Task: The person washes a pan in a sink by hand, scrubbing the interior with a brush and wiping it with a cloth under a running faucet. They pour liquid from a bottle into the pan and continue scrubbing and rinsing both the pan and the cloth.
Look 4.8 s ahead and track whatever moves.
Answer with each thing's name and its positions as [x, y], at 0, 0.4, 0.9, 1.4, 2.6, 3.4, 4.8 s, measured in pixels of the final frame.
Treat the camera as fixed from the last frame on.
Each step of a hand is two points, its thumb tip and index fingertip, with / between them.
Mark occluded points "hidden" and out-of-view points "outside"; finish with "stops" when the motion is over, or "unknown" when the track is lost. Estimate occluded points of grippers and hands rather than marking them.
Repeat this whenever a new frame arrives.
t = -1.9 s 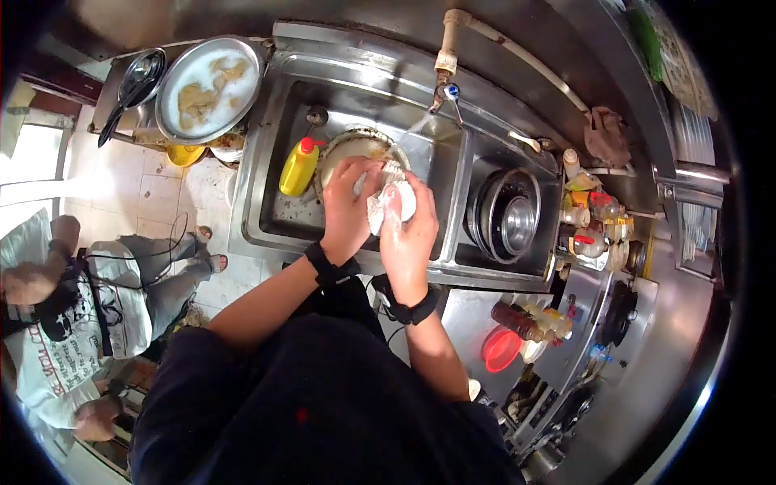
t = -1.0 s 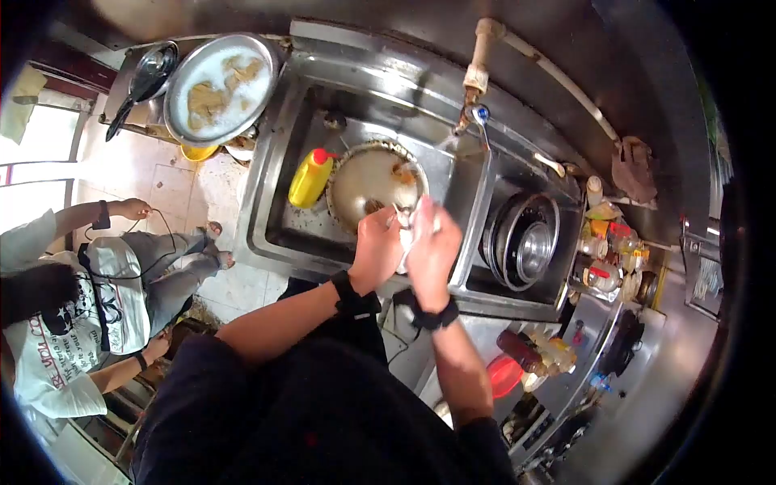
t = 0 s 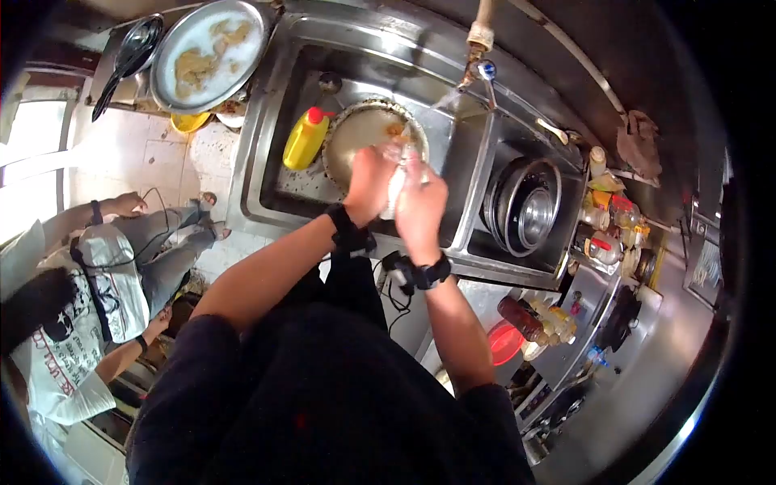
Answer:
white dishcloth: [396, 179] [402, 180] [375, 172] [382, 156] [380, 160] [378, 163] [401, 187]
left hand: [400, 155]/[400, 163] [401, 158]/[407, 165] [356, 144]/[372, 150] [384, 175]/[381, 136] [371, 159]/[374, 140] [359, 167]/[363, 154] [383, 157]/[382, 154]
right hand: [413, 155]/[403, 165] [421, 147]/[413, 159] [401, 151]/[396, 160] [395, 140]/[385, 138] [403, 163]/[399, 156] [392, 194]/[382, 189] [426, 191]/[429, 179]

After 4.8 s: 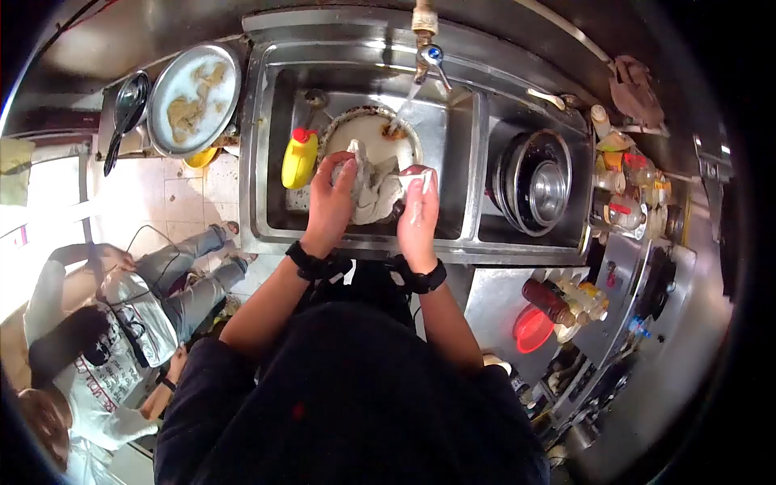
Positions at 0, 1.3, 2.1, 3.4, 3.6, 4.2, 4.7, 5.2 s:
white dishcloth: [376, 188] [372, 181] [367, 199] [302, 150] [313, 177] [334, 175] [410, 171] [423, 203]
left hand: [351, 162]/[354, 159] [354, 158]/[360, 161] [352, 162]/[374, 160] [248, 176]/[266, 173] [258, 180]/[275, 177] [344, 194]/[340, 142] [401, 227]/[407, 164] [394, 179]/[395, 156]
right hand: [401, 186]/[403, 174] [372, 185]/[388, 171] [358, 216]/[378, 184] [352, 190]/[365, 66] [348, 203]/[380, 49] [313, 183]/[346, 86] [494, 138]/[411, 98] [529, 217]/[500, 203]

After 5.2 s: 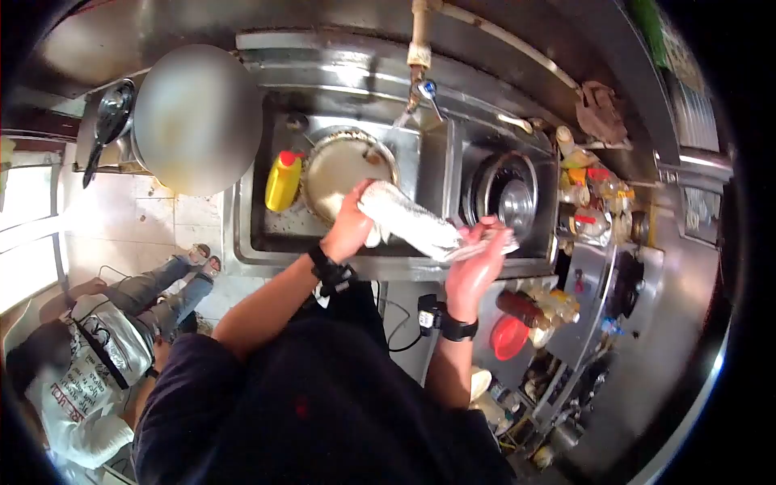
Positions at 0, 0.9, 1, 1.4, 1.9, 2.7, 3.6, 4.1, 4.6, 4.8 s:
white dishcloth: [412, 223] [390, 190] [388, 191] [383, 199] [372, 200] [358, 192] [343, 178] [367, 151] [378, 133] [376, 125]
left hand: [383, 201]/[383, 180] [372, 180]/[382, 177] [383, 197]/[372, 180] [374, 186]/[362, 176] [377, 208]/[378, 181] [353, 196]/[337, 190] [359, 185]/[357, 181] [354, 127]/[364, 137] [383, 128]/[382, 126] [385, 126]/[385, 122]
right hand: [509, 231]/[483, 220] [387, 200]/[410, 174] [379, 202]/[401, 180] [411, 178]/[397, 176] [367, 198]/[378, 177] [378, 185]/[369, 185] [353, 174]/[337, 176] [393, 153]/[384, 137] [378, 135]/[389, 112] [373, 132]/[377, 120]

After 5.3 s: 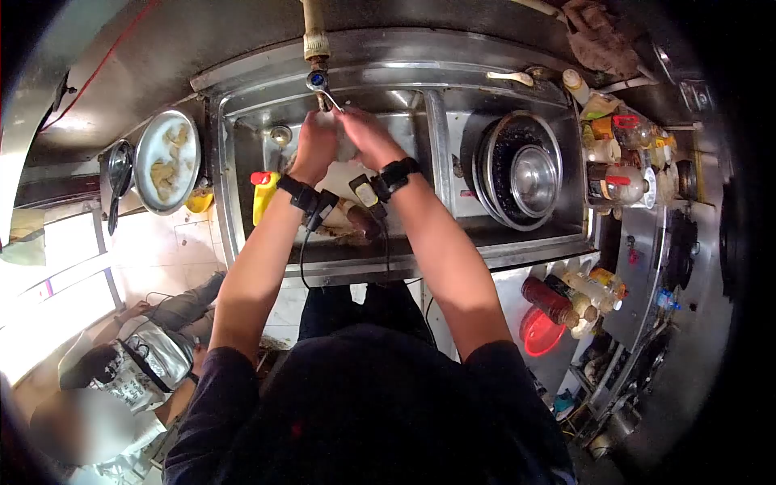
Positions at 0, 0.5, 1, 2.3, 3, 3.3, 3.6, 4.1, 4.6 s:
white dishcloth: [339, 136] [328, 137] [340, 124] [331, 129] [337, 132] [331, 127] [331, 122] [338, 128] [336, 133]
left hand: [333, 123]/[334, 114] [324, 126]/[332, 116] [329, 120]/[338, 127] [318, 122]/[332, 126] [327, 124]/[339, 139] [317, 119]/[320, 123] [328, 117]/[335, 122] [343, 131]/[343, 135] [325, 126]/[333, 126]
right hand: [330, 123]/[331, 114] [337, 113]/[339, 116] [340, 120]/[342, 120] [336, 122]/[341, 111] [324, 125]/[342, 134] [342, 126]/[341, 119] [333, 125]/[335, 122] [337, 123]/[341, 133] [347, 117]/[354, 111]

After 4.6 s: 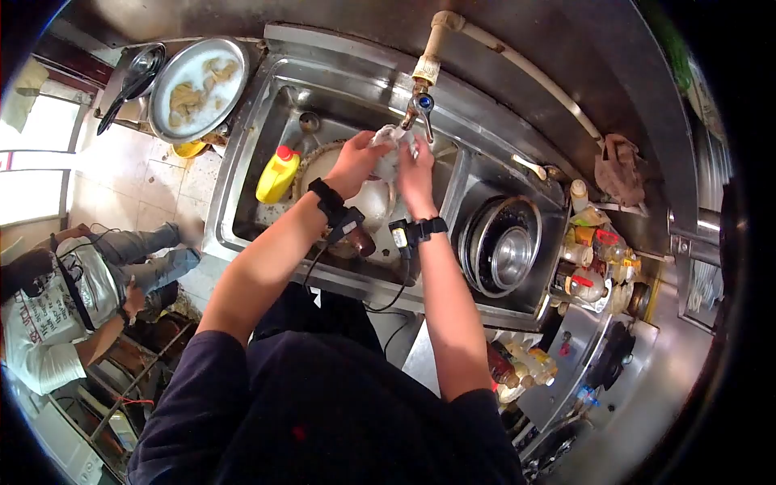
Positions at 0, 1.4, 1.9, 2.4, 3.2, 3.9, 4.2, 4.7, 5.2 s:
white dishcloth: [390, 149] [421, 157] [435, 147] [443, 163] [392, 149] [379, 140] [389, 134] [395, 143] [384, 157]
left hand: [389, 140]/[391, 143] [390, 132]/[400, 131] [390, 125]/[406, 136] [393, 114]/[420, 134] [391, 138]/[403, 141] [380, 146]/[385, 137] [390, 145]/[389, 128] [388, 135]/[396, 138] [388, 145]/[383, 154]
right hand: [408, 141]/[410, 138] [429, 165]/[436, 157] [425, 155]/[451, 151] [438, 171]/[463, 169] [403, 164]/[429, 144] [393, 136]/[401, 133] [396, 140]/[398, 128] [395, 140]/[402, 139] [383, 144]/[384, 146]

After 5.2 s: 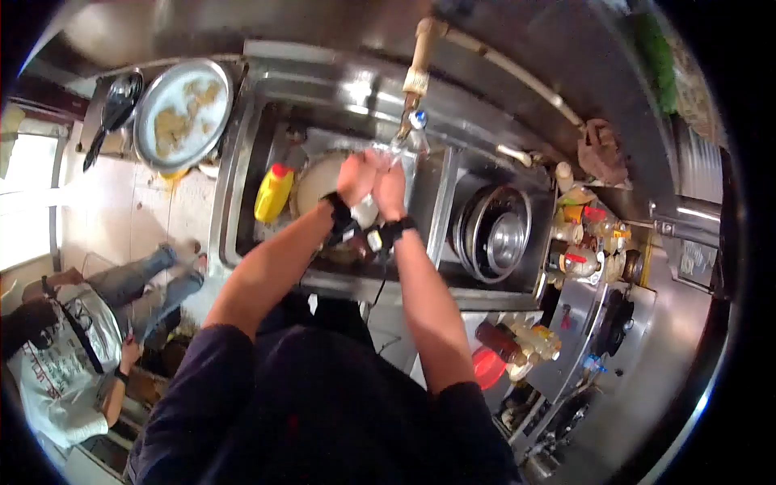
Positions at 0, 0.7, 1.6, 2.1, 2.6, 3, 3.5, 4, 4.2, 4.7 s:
white dishcloth: [378, 165] [381, 162] [391, 157] [394, 158] [380, 146] [371, 129] [352, 184] [347, 197] [346, 196] [351, 189]
left hand: [382, 154]/[376, 162] [373, 148]/[375, 145] [380, 146]/[385, 144] [373, 128]/[376, 127] [365, 122]/[375, 115] [351, 100]/[365, 91] [329, 174]/[328, 164] [335, 207]/[329, 198] [336, 209]/[330, 199] [345, 210]/[337, 195]
right hand: [377, 153]/[377, 154] [394, 156]/[391, 146] [396, 155]/[421, 156] [423, 160]/[413, 151] [405, 150]/[389, 143] [403, 144]/[375, 139] [369, 186]/[372, 173] [355, 200]/[363, 191] [354, 201]/[361, 192] [360, 197]/[368, 188]

